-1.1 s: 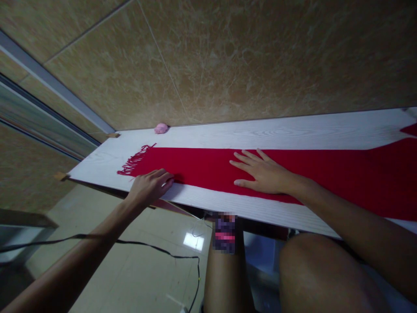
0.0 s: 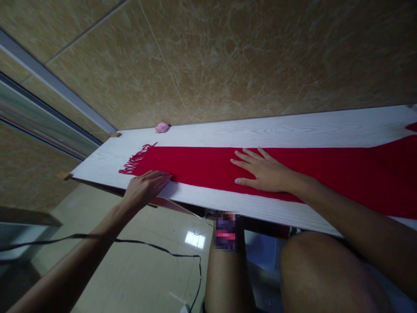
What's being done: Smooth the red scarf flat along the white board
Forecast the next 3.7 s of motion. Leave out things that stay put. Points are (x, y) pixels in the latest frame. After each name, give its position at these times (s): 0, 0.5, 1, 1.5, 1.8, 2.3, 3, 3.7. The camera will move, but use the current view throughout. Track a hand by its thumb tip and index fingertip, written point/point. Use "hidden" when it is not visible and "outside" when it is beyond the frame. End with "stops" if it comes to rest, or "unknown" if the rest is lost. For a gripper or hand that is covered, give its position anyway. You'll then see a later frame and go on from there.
left hand: (168, 181)/(174, 177) (168, 177)/(171, 176) (166, 176)/(168, 173) (169, 172)/(168, 171) (170, 172)/(168, 169) (177, 174)/(173, 176) (190, 191)/(194, 183) (191, 178)/(189, 185)
right hand: (233, 183)/(229, 161) (233, 184)/(228, 162) (233, 185)/(228, 166) (231, 194)/(233, 182) (236, 186)/(237, 187) stops

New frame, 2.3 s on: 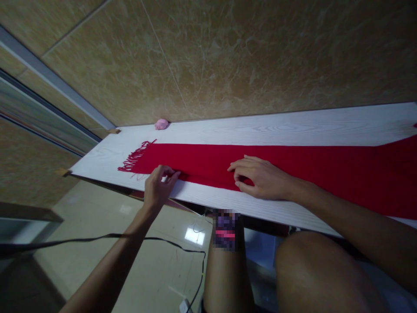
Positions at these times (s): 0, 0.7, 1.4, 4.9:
left hand: (177, 172)/(172, 174) (189, 189)/(194, 181) (191, 176)/(188, 183) unknown
right hand: (237, 183)/(239, 186) (236, 181)/(237, 185) (235, 182)/(237, 185) (236, 183)/(231, 161)

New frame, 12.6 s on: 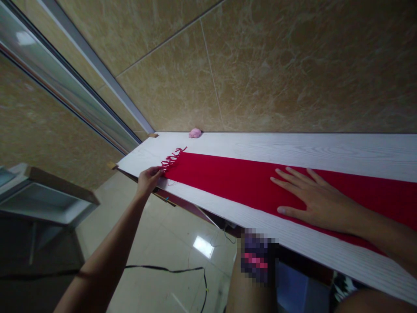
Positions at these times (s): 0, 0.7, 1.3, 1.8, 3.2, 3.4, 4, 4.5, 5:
red fringed scarf: (303, 197) (304, 196) (321, 198) (321, 199) hidden (317, 199) stops
left hand: (164, 171)/(163, 169) (165, 171)/(161, 166) (194, 180)/(191, 174) (183, 169)/(178, 162) unknown

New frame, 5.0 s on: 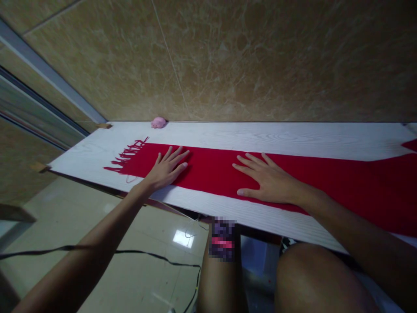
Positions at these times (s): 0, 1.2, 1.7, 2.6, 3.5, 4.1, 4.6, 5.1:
right hand: (234, 195)/(232, 165) (234, 194)/(230, 165) (235, 195)/(229, 165) (236, 190)/(232, 157) (237, 189)/(232, 163) (240, 185)/(231, 168) stops

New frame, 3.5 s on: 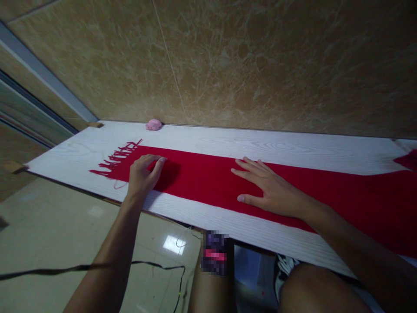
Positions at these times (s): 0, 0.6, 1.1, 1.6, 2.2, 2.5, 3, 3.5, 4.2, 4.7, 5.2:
left hand: (163, 159)/(165, 162) (149, 164)/(152, 161) (168, 190)/(172, 189) (168, 194)/(175, 191) (167, 192)/(171, 191) (166, 185)/(167, 187) (166, 189)/(169, 191) (166, 192)/(171, 190) (167, 188)/(170, 189) (167, 187)/(170, 188) (171, 192)/(177, 187)

